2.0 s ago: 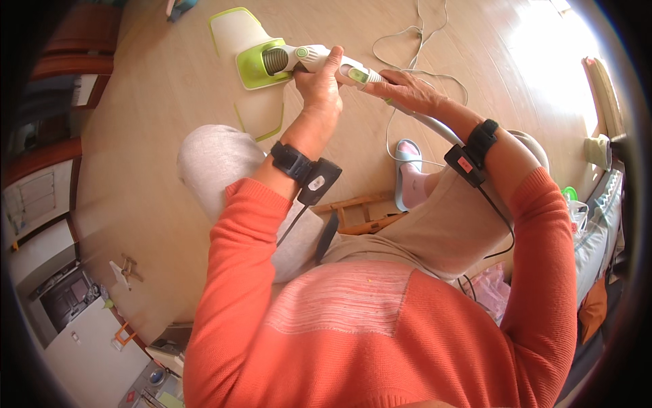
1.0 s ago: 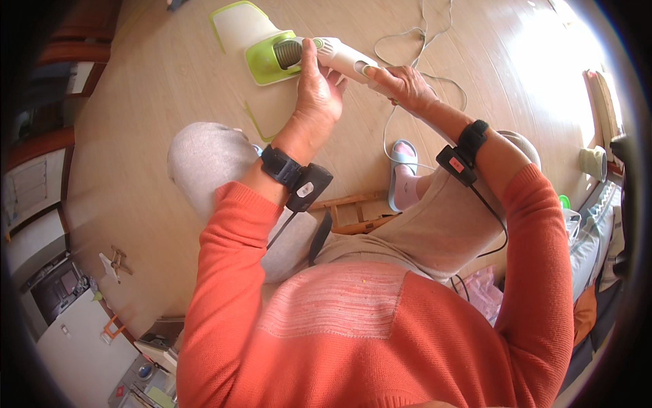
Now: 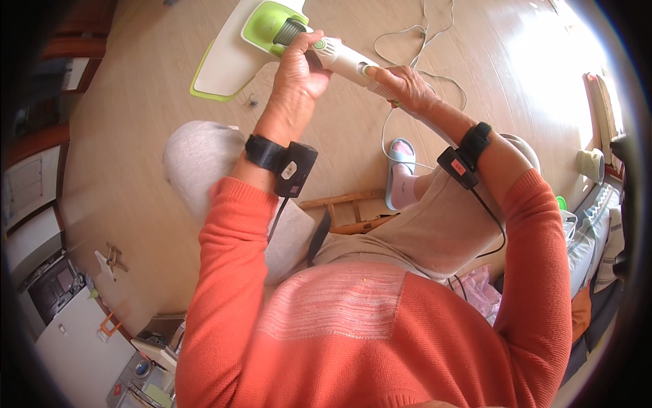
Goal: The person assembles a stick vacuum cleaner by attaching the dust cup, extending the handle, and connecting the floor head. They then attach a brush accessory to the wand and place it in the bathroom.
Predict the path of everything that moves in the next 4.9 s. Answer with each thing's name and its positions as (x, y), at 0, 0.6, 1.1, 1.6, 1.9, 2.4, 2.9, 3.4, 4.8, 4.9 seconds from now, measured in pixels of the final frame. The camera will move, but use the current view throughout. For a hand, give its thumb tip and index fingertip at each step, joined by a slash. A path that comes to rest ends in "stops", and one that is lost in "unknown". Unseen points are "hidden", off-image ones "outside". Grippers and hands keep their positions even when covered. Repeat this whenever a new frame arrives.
white and green stick vacuum cleaner: (362, 69) (368, 72) (371, 75) (384, 84) (384, 86) (388, 84) (388, 85) (390, 87) (392, 94) (393, 94)
left hand: (319, 33)/(313, 31) (327, 36)/(319, 31) (327, 34)/(318, 32) (325, 36)/(316, 35) (324, 36)/(315, 36) (322, 36)/(313, 34) (322, 34)/(314, 32) (331, 41)/(325, 40) (318, 42)/(315, 40) (317, 41)/(315, 40)
right hand: (370, 70)/(380, 94) (375, 70)/(381, 89) (378, 86)/(367, 75) (381, 74)/(380, 91) (382, 84)/(380, 91) (379, 101)/(379, 87) (382, 103)/(381, 87) (386, 103)/(386, 90) (400, 115)/(399, 109) (400, 115)/(399, 109)

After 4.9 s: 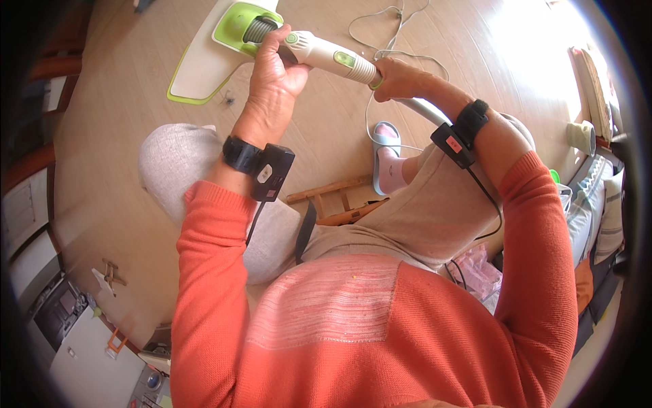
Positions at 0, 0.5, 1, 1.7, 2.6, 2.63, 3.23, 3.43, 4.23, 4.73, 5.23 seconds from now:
white and green stick vacuum cleaner: (371, 74) (374, 75) (387, 83) (388, 86) (382, 84) (382, 84) (376, 86) (366, 83) (345, 83) stops
left hand: (285, 27)/(283, 27) (294, 26)/(290, 26) (289, 24)/(286, 21) (287, 29)/(286, 27) (285, 29)/(283, 28) (285, 29)/(283, 28) (271, 31)/(271, 31) (257, 29)/(259, 27) (233, 36)/(216, 30) (233, 40)/(218, 31) (237, 39)/(230, 35)
right hand: (380, 96)/(379, 90) (378, 95)/(375, 84) (392, 100)/(381, 87) (400, 74)/(401, 105) (386, 79)/(393, 101) (385, 79)/(392, 101) (387, 85)/(382, 99) (378, 85)/(375, 96) (358, 84)/(369, 103) (356, 88)/(367, 104) (358, 89)/(373, 104)

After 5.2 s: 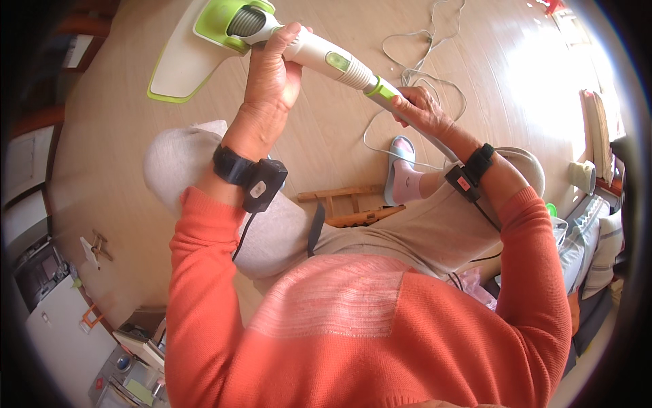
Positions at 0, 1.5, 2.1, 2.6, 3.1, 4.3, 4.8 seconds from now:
white and green stick vacuum cleaner: (382, 92) (373, 96) (372, 99) (377, 109) (381, 107) (509, 5) (581, 137)
left hand: (296, 27)/(285, 22) (331, 80)/(339, 75) (333, 82)/(341, 80) (277, 70)/(285, 68) (245, 58)/(249, 57) (236, 21)/outside (236, 73)/(243, 50)
right hand: (391, 98)/(399, 115) (384, 97)/(383, 116) (382, 104)/(388, 121) (384, 117)/(392, 130) (389, 117)/(395, 129) (494, 44)/(499, 47) (552, 149)/(553, 154)

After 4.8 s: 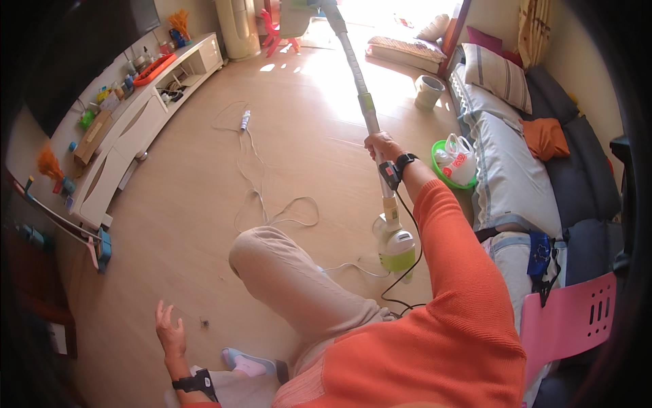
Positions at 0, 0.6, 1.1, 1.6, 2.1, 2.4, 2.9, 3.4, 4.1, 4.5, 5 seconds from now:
white and green stick vacuum cleaner: (367, 104) (419, 188) (421, 210) stops
grey power cord: (269, 218) (269, 218) (269, 218) (269, 218) (269, 218) (269, 218) (275, 226) (301, 190) (387, 242) (382, 236) (360, 207)
left hand: (179, 323)/(171, 309) (207, 341)/(204, 330) (217, 350)/(215, 341) (228, 343)/(225, 337) (229, 338)/(228, 333) (226, 352)/(222, 340) (236, 354)/(230, 343) (240, 349)/(233, 338) (236, 357)/(231, 348) (210, 347)/(199, 336) (292, 268)/(290, 243)
right hand: (365, 145)/(369, 146) (416, 223)/(416, 225) (415, 242)/(414, 245) (413, 246)/(416, 247) (337, 278)/(337, 277) (304, 261)/(305, 243) (292, 246)/(286, 243) (330, 186)/(327, 184) (414, 247)/(414, 247) (407, 270)/(411, 266) (374, 204)/(377, 191)

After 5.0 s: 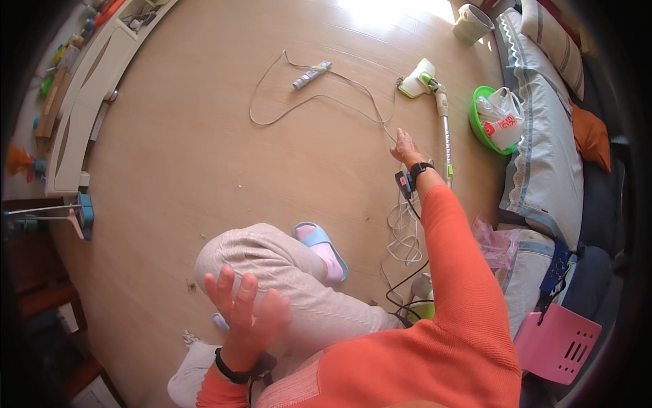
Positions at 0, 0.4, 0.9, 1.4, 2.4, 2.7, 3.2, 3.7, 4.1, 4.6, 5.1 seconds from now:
grey power cord: (398, 217) (371, 103) (416, 180) outside stops
white brush attachment with green bristles: (312, 74) (312, 74) (312, 74) (312, 74) (348, 175) (314, 314) (168, 384) (174, 407) (195, 406) (197, 404) outside
left hand: (280, 306)/(273, 292) (308, 303)/(301, 286) (286, 292)/(296, 278) (285, 300)/(298, 286) (280, 289)/(286, 271) (258, 301)/(244, 287) (197, 403)/(190, 382) outside/(194, 404) outside/(151, 401) outside/(154, 400) outside
right hand: (395, 147)/(400, 130) (377, 137)/(385, 113) (425, 194)/(421, 198) (407, 181)/(412, 162) (360, 188)/(368, 188) (366, 229)/(371, 214) (175, 368)/(146, 344) outside/(167, 405) outside outside outside

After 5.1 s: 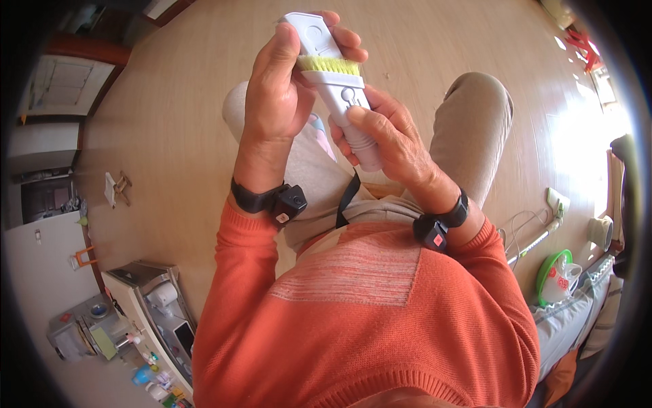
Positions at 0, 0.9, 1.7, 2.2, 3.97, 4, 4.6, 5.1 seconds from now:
white brush attachment with green bristles: (338, 87) (343, 94) (348, 96) (352, 107) (361, 84) (362, 85) (371, 91) (363, 104)
left hand: (275, 25)/(335, 19) (299, 27)/(354, 25) (313, 25)/(354, 31) (322, 31)/(352, 33) (362, 14)/(357, 29) (365, 15)/(359, 30) (380, 14)/(376, 32) (357, 7)/(378, 28)
right hand: (354, 108)/(333, 112) (366, 103)/(333, 104) (372, 98)/(347, 108) (379, 109)/(351, 131) (390, 86)/(363, 90) (389, 86)/(362, 90) (389, 94)/(368, 96) (389, 97)/(358, 113)

